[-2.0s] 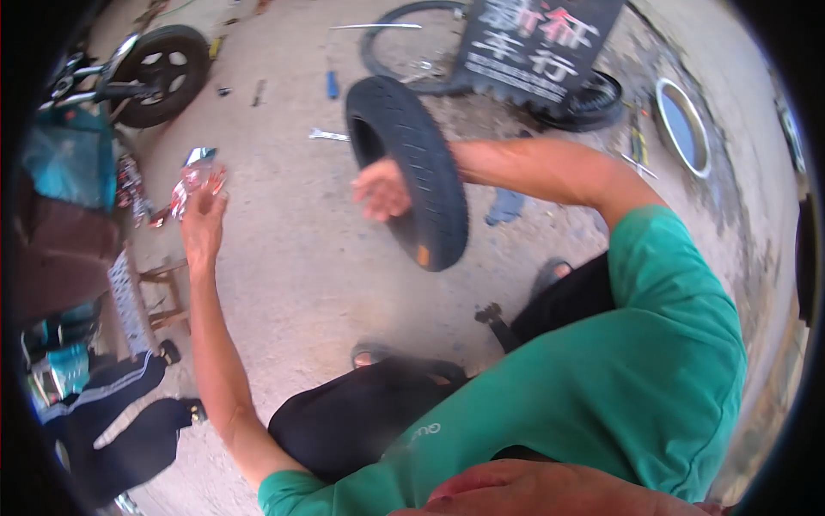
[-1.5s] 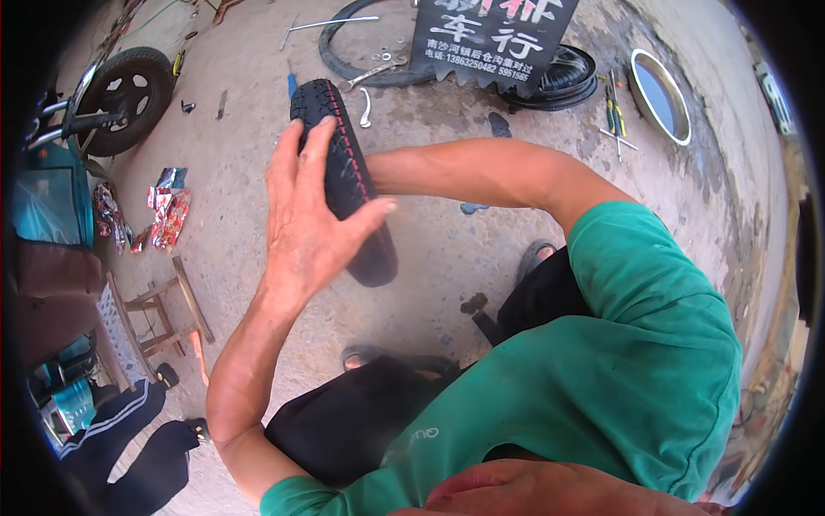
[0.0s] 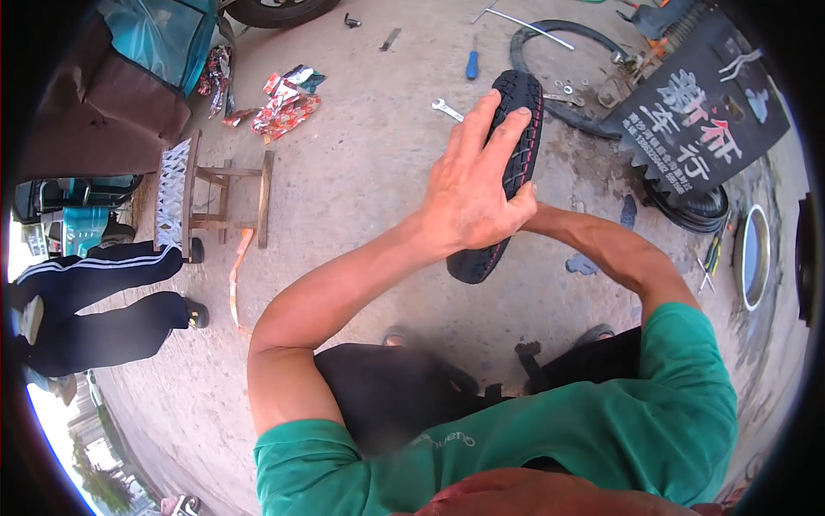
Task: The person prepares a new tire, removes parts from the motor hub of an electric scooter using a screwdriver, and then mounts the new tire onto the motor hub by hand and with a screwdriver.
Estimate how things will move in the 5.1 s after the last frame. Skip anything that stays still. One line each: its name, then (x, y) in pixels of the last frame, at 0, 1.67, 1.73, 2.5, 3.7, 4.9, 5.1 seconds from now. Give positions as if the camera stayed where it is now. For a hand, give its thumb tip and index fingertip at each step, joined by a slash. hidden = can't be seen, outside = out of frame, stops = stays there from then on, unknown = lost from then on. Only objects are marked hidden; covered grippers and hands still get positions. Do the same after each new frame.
new black tire with yellow label: (496, 177) (484, 178) (487, 177) (474, 175) (456, 159) (483, 154) (476, 152)
left hand: (524, 190)/(521, 114) (486, 201)/(506, 129) (488, 202)/(510, 131) (467, 193)/(481, 122) (416, 118)/(391, 78) (494, 120)/(484, 67) (481, 120)/(472, 70)
right hand: (447, 213)/(433, 180) (441, 213)/(431, 228) (443, 211)/(432, 223) (431, 211)/(418, 214) (426, 117)/(452, 110) (514, 82)/(491, 78) (513, 85)/(496, 79)

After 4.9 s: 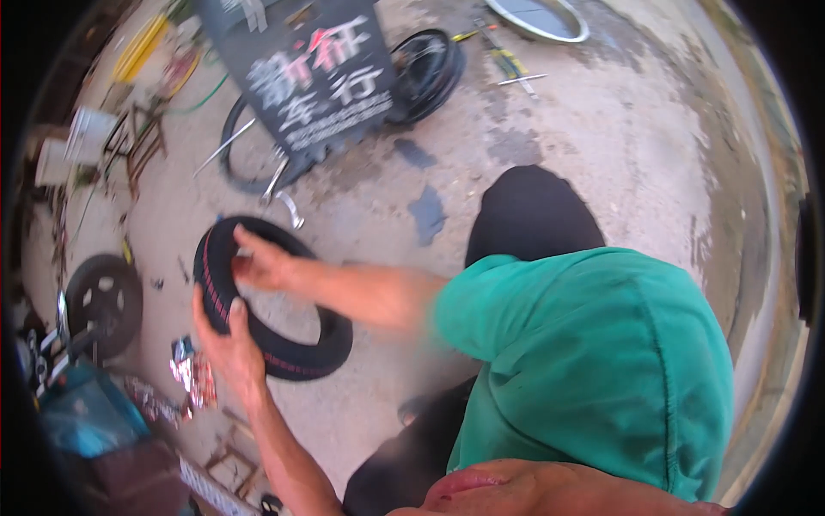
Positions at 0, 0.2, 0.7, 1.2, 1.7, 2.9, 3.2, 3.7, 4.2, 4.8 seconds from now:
new black tire with yellow label: (273, 297) (268, 303) (269, 301) (264, 296) (264, 305) (232, 309) (252, 308) (280, 304) (332, 339) (320, 325)
left hand: (234, 302)/(196, 286) (232, 308)/(197, 291) (227, 302)/(192, 288) (210, 293)/(184, 284) (208, 306)/(185, 300) (203, 378)/(214, 351) (212, 381)/(224, 358) (223, 367)/(239, 359) (254, 372)/(259, 373) (280, 333)/(253, 327)
right hand: (238, 224)/(229, 239) (237, 231)/(229, 240) (236, 238)/(230, 246) (250, 306)/(238, 290) (212, 257)/(196, 281) (170, 259)/(180, 294) (203, 247)/(216, 251) (263, 240)/(277, 223) (344, 275)/(348, 244) (335, 264)/(334, 251)

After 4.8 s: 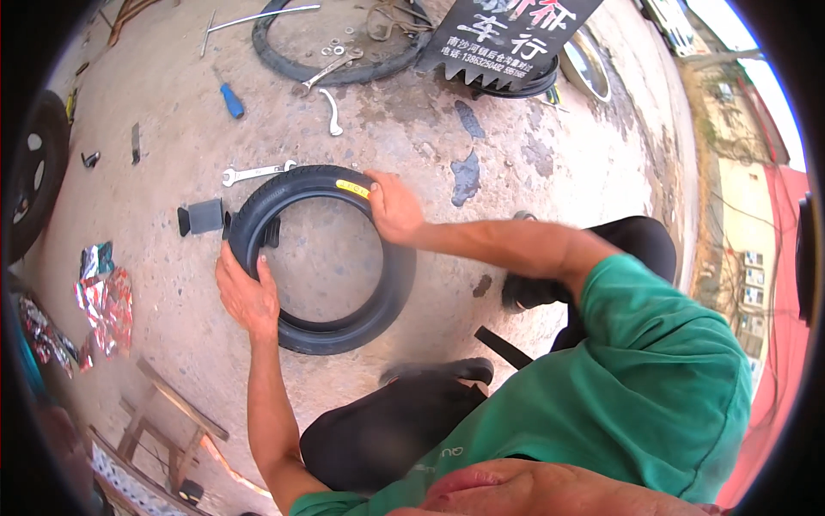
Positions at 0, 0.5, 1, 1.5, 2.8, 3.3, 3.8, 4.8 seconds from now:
new black tire with yellow label: (321, 259) (320, 261) (364, 300) (604, 183) (635, 130) (625, 132) (618, 130) (582, 82)
black scooter motor hub: (522, 80) (522, 80) (522, 80) (522, 80) (522, 80) (519, 62) (513, 58) (507, 60)
left hand: (260, 259)/(225, 242) (258, 259)/(224, 242) (255, 331)/(208, 292) (564, 175)/(595, 117) (561, 123)/(546, 93) (529, 89)/(535, 52) (524, 84)/(532, 53) (513, 89)/(526, 53)
right hand: (371, 190)/(368, 176) (373, 187)/(369, 178) (378, 217)/(363, 214) (576, 167)/(551, 115) (630, 125)/(628, 108) (636, 121)/(636, 112) (630, 109)/(634, 105) (546, 55)/(535, 47)

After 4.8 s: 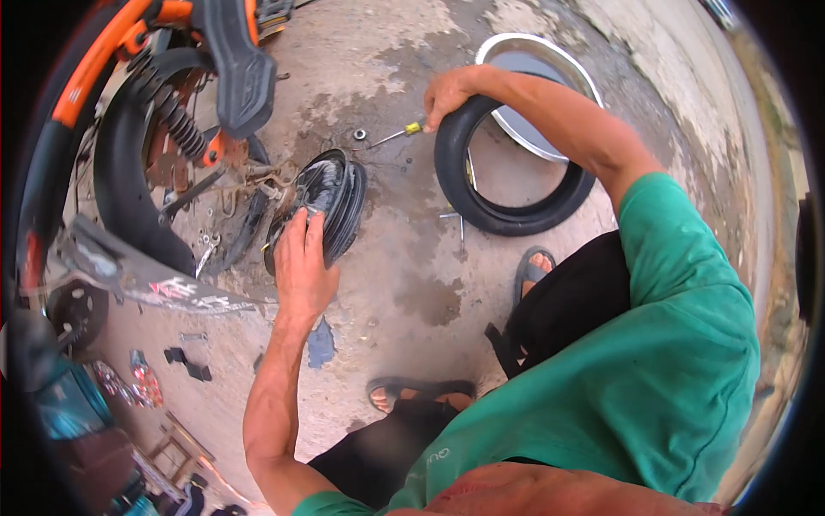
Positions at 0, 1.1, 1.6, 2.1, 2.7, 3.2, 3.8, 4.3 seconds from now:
black scooter motor hub: (317, 213) (296, 238) (297, 236) (306, 224) (296, 228) (302, 221) (310, 216) (309, 219)
yellow-handled screwdriver: (404, 132) (404, 132) (404, 132) (404, 132) (404, 132) (404, 132) (404, 134) (362, 67)
left hand: (322, 260)/(314, 210) (268, 287)/(258, 245) (264, 280)/(254, 251) (277, 280)/(259, 250) (261, 279)/(240, 245) (278, 269)/(239, 224) (289, 230)/(264, 193) (289, 232)/(263, 200)
right hand: (435, 134)/(437, 114) (356, 207)/(311, 175) (342, 211)/(319, 187) (362, 192)/(336, 173) (346, 190)/(324, 174) (383, 138)/(360, 120) (425, 129)/(419, 120) (356, 63)/(361, 60)

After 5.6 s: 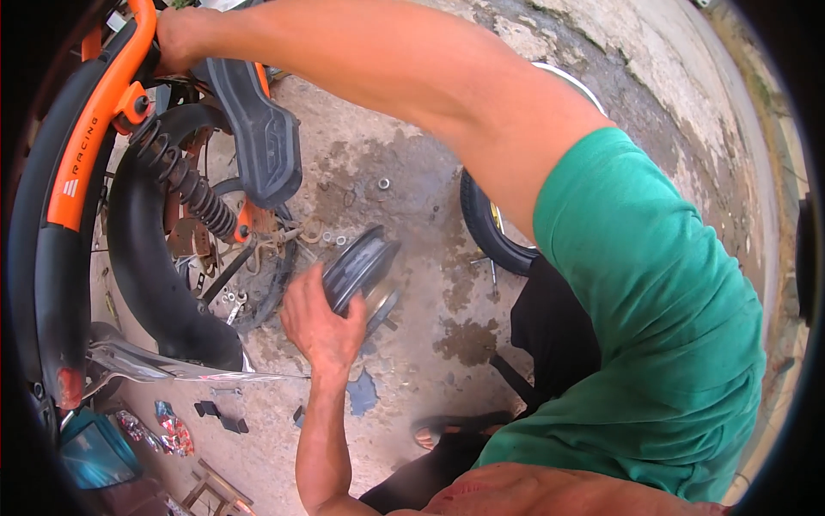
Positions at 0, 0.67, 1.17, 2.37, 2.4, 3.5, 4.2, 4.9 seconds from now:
yellow-handled screwdriver: hidden (197, 83) hidden hidden hidden (160, 38) (174, 84) (166, 41)
left hand: (350, 296)/(317, 264) (349, 293)/(320, 262) (345, 299)/(318, 267) (344, 295)/(317, 264) (343, 296)/(317, 265) (340, 301)/(313, 264) (340, 289)/(319, 255) (328, 291)/(305, 260)
right hand: (158, 79)/(170, 48) (195, 98)/(197, 77) (155, 76)/(163, 49) (195, 100)/(198, 79) (200, 109)/(200, 89) (160, 78)/(170, 48) (174, 100)/(175, 71) (146, 82)/(174, 61)

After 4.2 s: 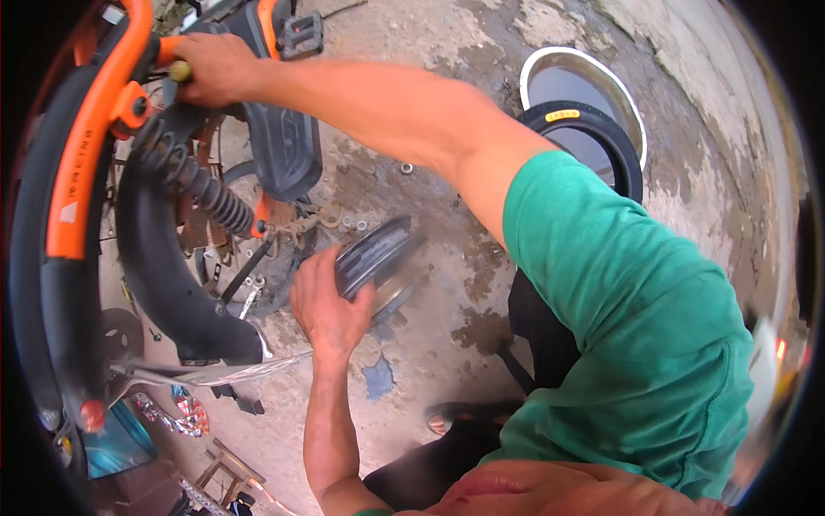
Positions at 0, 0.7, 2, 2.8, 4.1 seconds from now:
yellow-handled screwdriver: (175, 77) (169, 32) (190, 67) (192, 76) (429, 215)
left hand: (358, 282)/(336, 248) (346, 283)/(321, 252) (343, 276)/(320, 244) (348, 265)/(319, 238) (350, 264)/(324, 236)
right hand: (177, 93)/(176, 64) (147, 77)/(176, 53) (184, 86)/(184, 60) (198, 95)/(194, 65) (479, 231)/(469, 211)

